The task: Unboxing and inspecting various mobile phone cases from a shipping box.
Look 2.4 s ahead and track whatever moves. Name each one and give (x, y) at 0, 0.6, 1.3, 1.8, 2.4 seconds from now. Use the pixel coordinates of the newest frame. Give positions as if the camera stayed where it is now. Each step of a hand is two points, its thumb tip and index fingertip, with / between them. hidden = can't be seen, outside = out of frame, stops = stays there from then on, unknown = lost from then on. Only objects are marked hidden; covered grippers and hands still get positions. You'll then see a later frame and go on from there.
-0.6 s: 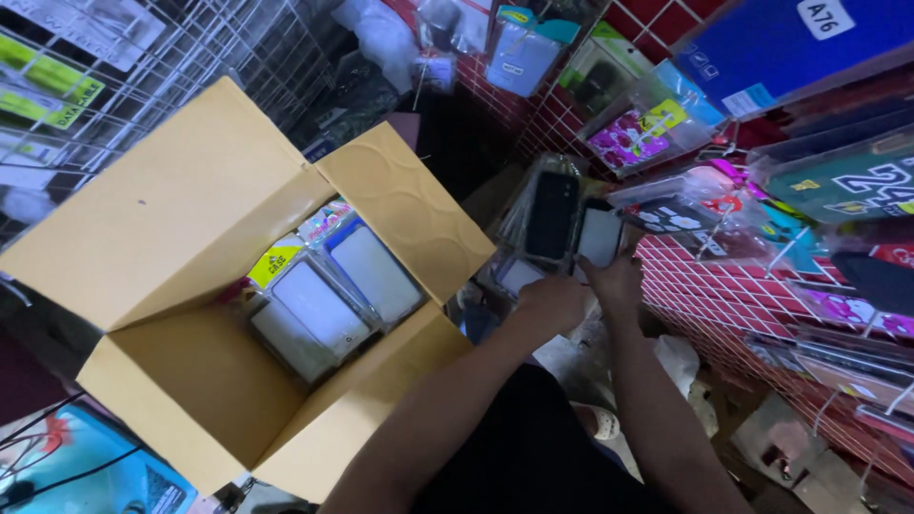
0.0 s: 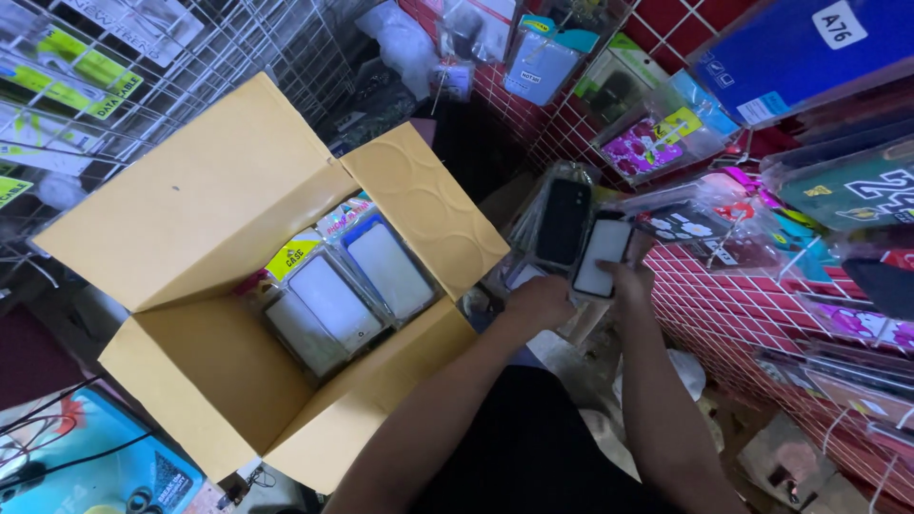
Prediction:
black-rimmed phone case with white insert in clear plastic packaging: (604, 256) (583, 282) (317, 311) (261, 332) (252, 326)
left hand: (568, 311)/(563, 303) (560, 291)/(541, 237) (301, 351)/(281, 328) (230, 387)/(173, 356) (212, 390)/(172, 377)
right hand: (599, 261)/(611, 259) (578, 306)/(579, 277) (348, 327)/(323, 271) (308, 332)/(283, 288) (311, 330)/(291, 295)

